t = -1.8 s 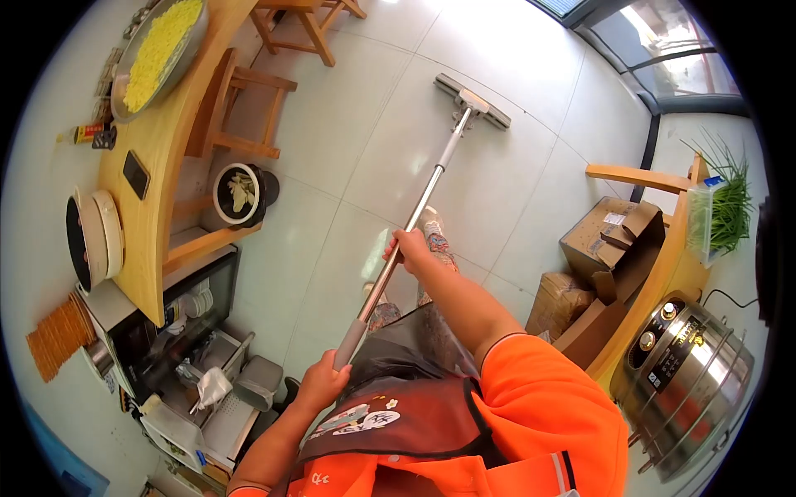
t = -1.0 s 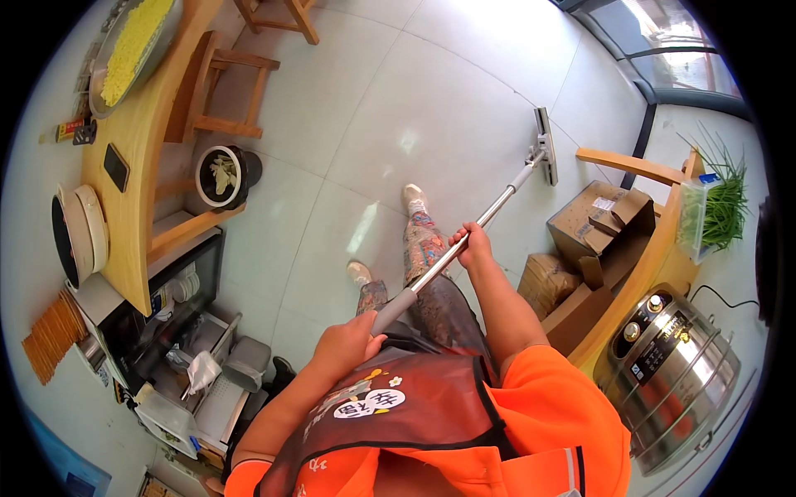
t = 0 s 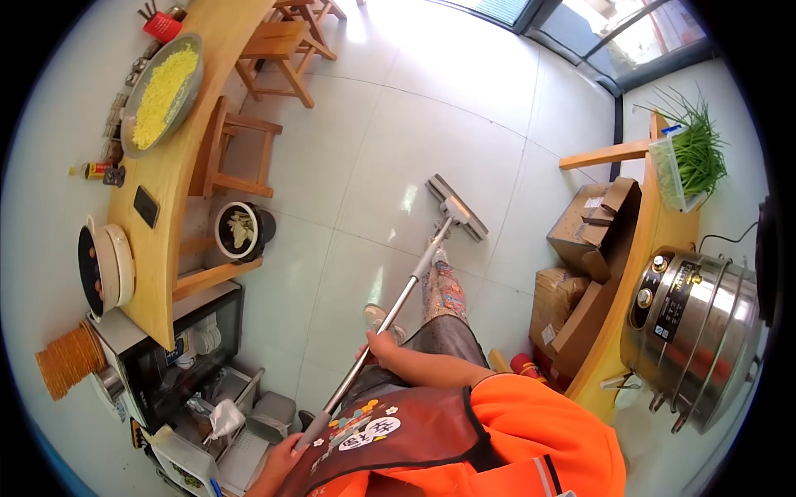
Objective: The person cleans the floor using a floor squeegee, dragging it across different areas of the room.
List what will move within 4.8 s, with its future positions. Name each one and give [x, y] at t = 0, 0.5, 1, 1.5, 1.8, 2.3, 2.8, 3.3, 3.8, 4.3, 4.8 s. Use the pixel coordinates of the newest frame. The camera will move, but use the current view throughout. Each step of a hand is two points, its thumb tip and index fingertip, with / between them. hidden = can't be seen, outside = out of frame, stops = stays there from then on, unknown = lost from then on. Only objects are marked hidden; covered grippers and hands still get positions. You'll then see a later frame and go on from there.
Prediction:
floor squeegee mop with long metal handle: [405, 294] [506, 158] [450, 196] [366, 300] [382, 128] [391, 9] [387, 108] [381, 297] [354, 81] [321, 202] [328, 408]
left hand: [317, 443]/[314, 430] [459, 272]/[451, 266] [395, 328]/[398, 329] [321, 465]/[316, 453] [355, 294]/[348, 284] [398, 39]/[401, 48] [384, 250]/[385, 248] [422, 492]/[401, 477] [383, 134]/[389, 143] [344, 325]/[353, 316] outside
right hand: [373, 328]/[370, 335] [484, 187]/[481, 197] [425, 231]/[426, 240] [350, 330]/[351, 332] [375, 161]/[375, 168] [389, 34]/[393, 40] [374, 154]/[395, 138] [380, 333]/[382, 334] [371, 97]/[375, 102] [337, 220]/[343, 224] [337, 420]/[340, 421]

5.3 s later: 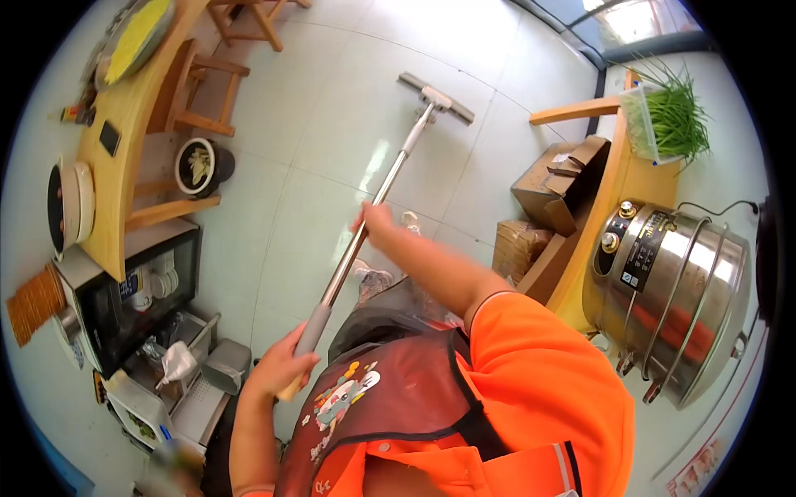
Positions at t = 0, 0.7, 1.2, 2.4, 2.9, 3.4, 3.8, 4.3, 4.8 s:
floor squeegee mop with long metal handle: [389, 180] [427, 207] [464, 170] [483, 141] [346, 297] [445, 113] [399, 152] [360, 215] [365, 203]
left hand: [319, 362]/[318, 327] [341, 333]/[342, 322] [400, 281]/[402, 281] [437, 237]/[438, 252] [266, 440]/[268, 438] [403, 218]/[394, 231] [341, 287]/[341, 296] [310, 367]/[304, 372] [310, 351]/[309, 354]
right hand: [363, 206]/[362, 214] [391, 238]/[399, 238] [440, 194]/[438, 196] [461, 166]/[460, 170] [314, 325]/[314, 330] [427, 135]/[425, 146] [378, 185]/[385, 191] [340, 253]/[353, 254] [345, 239]/[349, 242]

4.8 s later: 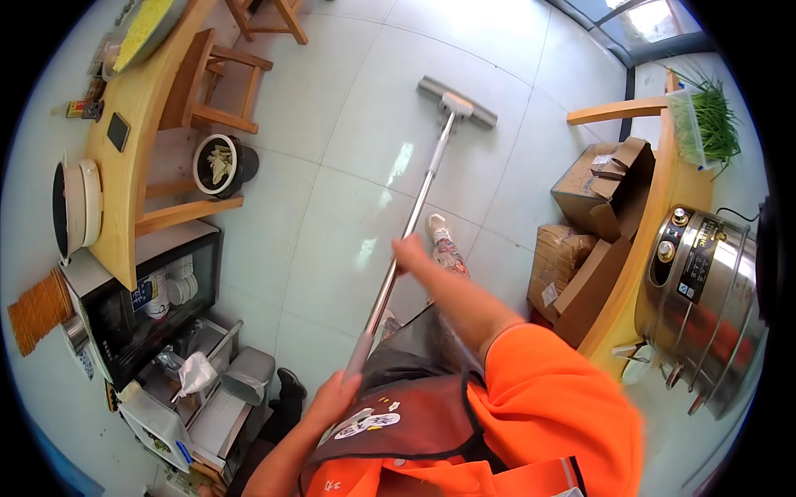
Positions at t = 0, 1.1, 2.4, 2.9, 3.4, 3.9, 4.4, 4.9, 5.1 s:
floor squeegee mop with long metal handle: [419, 205] [464, 68] [380, 200] [328, 391] [504, 272] [489, 320] [416, 403] [492, 338] [457, 361]
left hand: [358, 380]/[355, 382] [435, 178]/[435, 198] [350, 362]/[356, 352] outside [447, 404]/[440, 383] [423, 440]/[420, 425] outside/[342, 495] [419, 453]/[414, 437] [385, 477]/[382, 461]
right hand: [391, 246]/[395, 250] [449, 112]/[451, 118] [386, 214]/[391, 218] [314, 416]/[318, 415] [477, 269]/[474, 277] [457, 327]/[455, 328] [377, 411]/[378, 411] [457, 340]/[455, 340] [425, 371]/[427, 369]

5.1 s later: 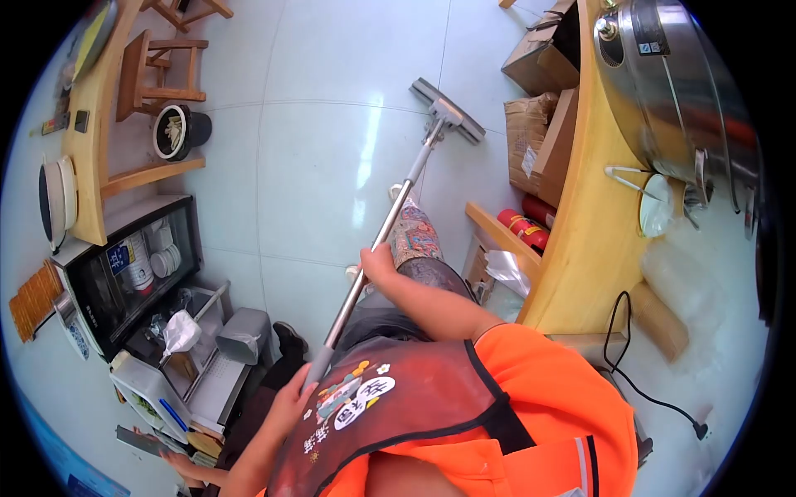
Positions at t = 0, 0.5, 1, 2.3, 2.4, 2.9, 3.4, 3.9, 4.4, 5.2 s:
floor squeegee mop with long metal handle: [394, 211] [390, 161] [258, 349] [255, 319] [257, 339] [200, 194] [258, 290] [214, 203] [265, 297] [208, 146]
left hand: [319, 378]/[316, 355] [323, 317]/[317, 294] [253, 472]/[247, 460] [272, 453]/[268, 438] [276, 463]/[269, 449] [219, 316]/[223, 301] [269, 424]/[269, 410] [217, 345]/[225, 331] [263, 434]/[267, 425] [187, 273]/[198, 264]
right hand: [370, 243]/[375, 244] [386, 179]/[386, 183] [269, 363]/[274, 367] [283, 354]/[287, 349] [276, 363]/[285, 362] [238, 198]/[246, 199] [280, 322]/[288, 312] [250, 219]/[257, 222] [274, 331]/[285, 322] [249, 161]/[255, 162]

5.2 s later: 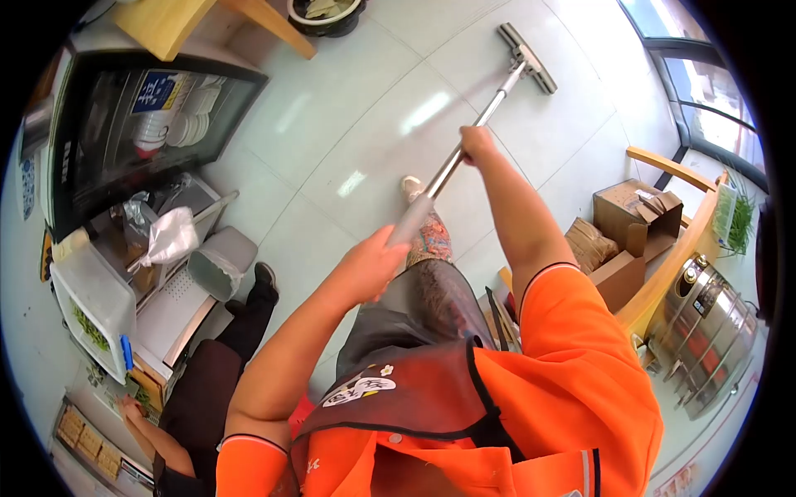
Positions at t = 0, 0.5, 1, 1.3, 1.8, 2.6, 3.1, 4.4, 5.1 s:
floor squeegee mop with long metal handle: [488, 113] [271, 349] [423, 222] [607, 116] [589, 80] [350, 271] [407, 38] [285, 285] [331, 317]
left hand: [403, 255]/[403, 244] [237, 491]/[233, 480] [309, 407]/[298, 381] [559, 208]/[555, 173] [562, 135]/[547, 116] [320, 448]/[307, 428] [387, 204]/[373, 183] [360, 424]/[353, 405] [409, 451]/[406, 435]
right hand: [457, 141]/[459, 147] [259, 359]/[264, 368] [386, 235]/[385, 240] [575, 124]/[572, 129] [559, 86]/[555, 93] [334, 307]/[342, 307] [402, 89]/[404, 94] [338, 296]/[337, 293] [358, 336]/[368, 327]

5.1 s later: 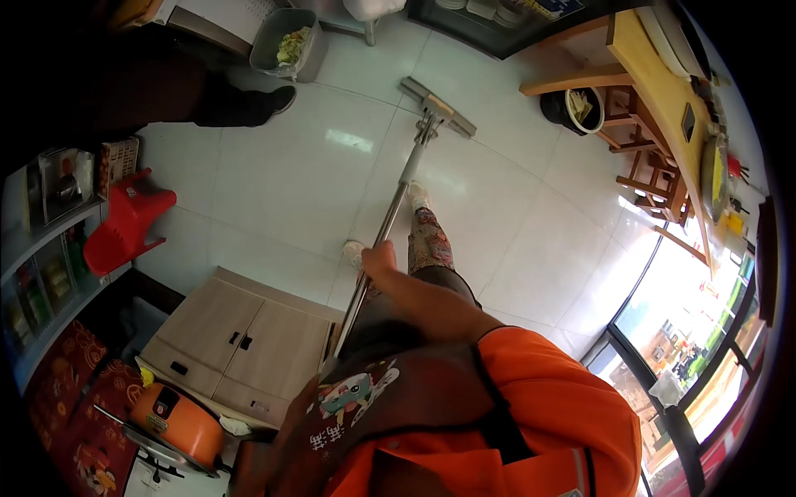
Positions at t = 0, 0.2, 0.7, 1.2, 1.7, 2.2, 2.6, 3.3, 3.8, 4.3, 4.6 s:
floor squeegee mop with long metal handle: [392, 212] [431, 138] [391, 222] [424, 160] [468, 159] [374, 245] [477, 227] [450, 197] [252, 183] [424, 222] [305, 211]
left hand: [319, 399]/[319, 378] [377, 311]/[376, 295] [313, 408]/[314, 390] [353, 327]/[351, 327] [392, 307]/[384, 306] [277, 419]/[276, 406] [345, 370]/[347, 338] [207, 321]/[240, 266] [69, 284]/[64, 263] [269, 266]/[266, 260] [141, 261]/[148, 256]
right hand: [365, 248]/[376, 251] [416, 186]/[425, 183] [364, 266]/[370, 267] [402, 208]/[411, 204] [442, 188]/[448, 192] [336, 276]/[337, 279] [444, 207]/[436, 216] [395, 182]/[382, 188] [225, 182]/[224, 185] [403, 217]/[400, 219] [272, 211]/[273, 216]

